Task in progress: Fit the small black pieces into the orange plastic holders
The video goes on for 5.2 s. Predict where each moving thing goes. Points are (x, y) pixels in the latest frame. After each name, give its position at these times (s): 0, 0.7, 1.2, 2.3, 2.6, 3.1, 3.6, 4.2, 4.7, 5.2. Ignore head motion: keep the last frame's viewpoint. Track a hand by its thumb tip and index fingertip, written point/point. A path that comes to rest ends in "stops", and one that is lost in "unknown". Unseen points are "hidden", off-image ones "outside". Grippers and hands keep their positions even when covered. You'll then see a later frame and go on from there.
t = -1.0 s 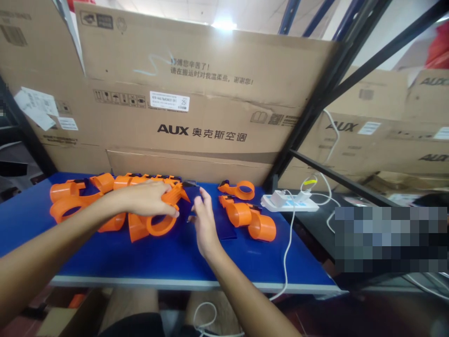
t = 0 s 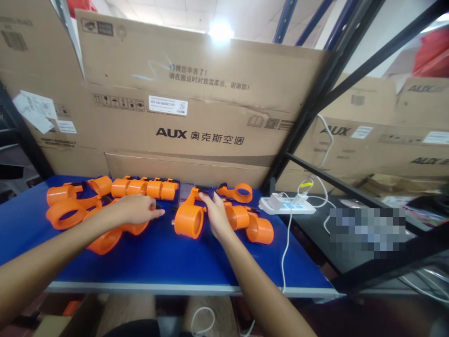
orange plastic tape holder: (189, 219) (194, 224) (188, 224) (181, 221) (179, 220) (180, 224) (181, 225) (181, 228) (183, 230) (185, 229)
left hand: (165, 209)/(152, 212) (196, 193)/(197, 191) (186, 194)/(187, 192) unknown
right hand: (201, 192)/(199, 186) (197, 196)/(194, 186) (194, 203)/(193, 203) (201, 203)/(198, 193) (218, 206)/(215, 192) (204, 212)/(206, 210) (202, 238)/(201, 240) (220, 229)/(220, 230) (216, 228)/(216, 228) (195, 202)/(196, 189)

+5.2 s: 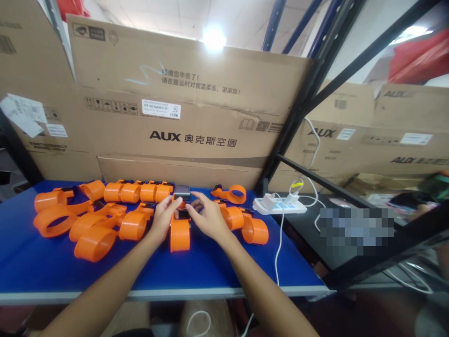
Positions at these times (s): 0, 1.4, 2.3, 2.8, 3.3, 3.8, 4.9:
orange plastic tape holder: (180, 232) (182, 235) (182, 238) (182, 241) (177, 233) (179, 234) (166, 233)
small dark blue clip: hidden (193, 212) (194, 213) (194, 213) (210, 198) hidden hidden
left hand: (182, 198)/(181, 200) (183, 199)/(182, 207) (184, 200)/(182, 207) (186, 202)/(184, 208) (179, 197)/(178, 203) (180, 198)/(178, 203) (169, 190)/(176, 197)
right hand: (190, 205)/(191, 191) (190, 212)/(186, 200) (190, 213)/(188, 203) (190, 212)/(188, 207) (205, 197)/(206, 193) (201, 206)/(198, 208) (196, 209)/(195, 205)

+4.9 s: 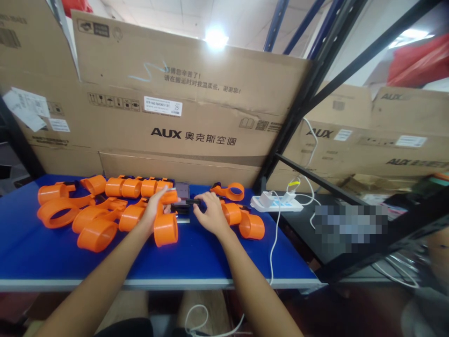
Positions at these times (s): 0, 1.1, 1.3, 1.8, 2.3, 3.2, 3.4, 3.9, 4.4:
orange plastic tape holder: (166, 227) (173, 234) (172, 233) (170, 233) (170, 234) (164, 225) (162, 226) (164, 228) hidden
thin metal blade: hidden hidden hidden hidden (189, 202) (200, 194) hidden hidden hidden
left hand: (169, 185)/(176, 192) (180, 197)/(179, 204) (180, 196)/(179, 204) (180, 195)/(179, 204) (175, 192)/(178, 202) (165, 185)/(165, 199) (161, 183)/(161, 199) (165, 187)/(165, 203) unknown
right hand: (195, 204)/(194, 200) (187, 220)/(188, 220) (186, 219)/(187, 220) (185, 217)/(188, 218) (188, 206)/(186, 200) (204, 197)/(203, 200) (192, 208)/(192, 210) (180, 221)/(180, 217) (180, 219)/(183, 219)

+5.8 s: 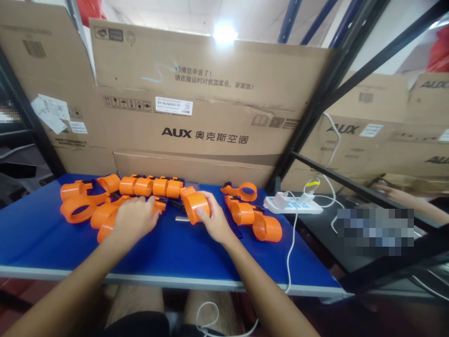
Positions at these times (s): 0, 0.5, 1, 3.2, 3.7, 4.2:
orange plastic tape holder: (196, 206) (172, 218) hidden (144, 227) stops
orange plastic tape holder: (142, 213) (138, 186) (168, 197) hidden (179, 229) (185, 230)
left hand: (157, 207)/(152, 199) (146, 185)/(138, 175) (177, 198)/(171, 185) unknown
right hand: (197, 205)/(198, 193) (174, 218)/(175, 205) (188, 203)/(184, 197) (200, 205)/(197, 209) (226, 201)/(224, 195) (210, 202)/(207, 190)

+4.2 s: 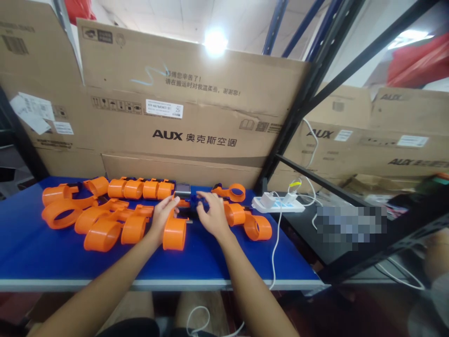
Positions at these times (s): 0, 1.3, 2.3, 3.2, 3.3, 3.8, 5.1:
orange plastic tape holder: (175, 231) (178, 238) (180, 236) (179, 241) (176, 239) (176, 238) (179, 241)
small dark blue clip: hidden (194, 208) hidden (204, 205) (210, 200) hidden hidden
left hand: (179, 198)/(177, 202) (182, 199)/(181, 203) (184, 200)/(182, 207) (186, 202)/(186, 203) stops
right hand: (200, 203)/(197, 191) (188, 207)/(186, 198) (190, 210)/(190, 209) (199, 200)/(201, 209) (204, 195)/(203, 198) (206, 194)/(205, 191) (199, 188)/(200, 189)

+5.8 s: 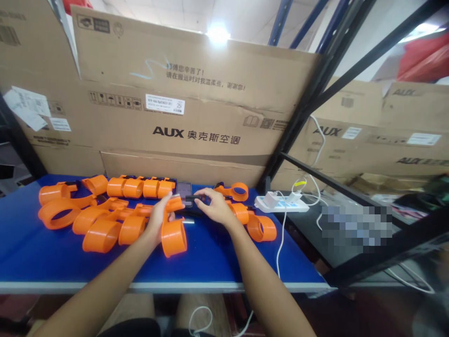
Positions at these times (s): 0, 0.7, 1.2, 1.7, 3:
orange plastic tape holder: (173, 235) (177, 238) (176, 242) (166, 236) (184, 226)
left hand: (172, 192)/(178, 200) (177, 195)/(179, 201) (183, 200)/(182, 206) (165, 190)/(179, 202) (168, 195)/(180, 197)
right hand: (196, 199)/(194, 196) (192, 207)/(190, 206) (186, 202)/(185, 204) (194, 205)/(193, 207) (180, 237)/(181, 211)

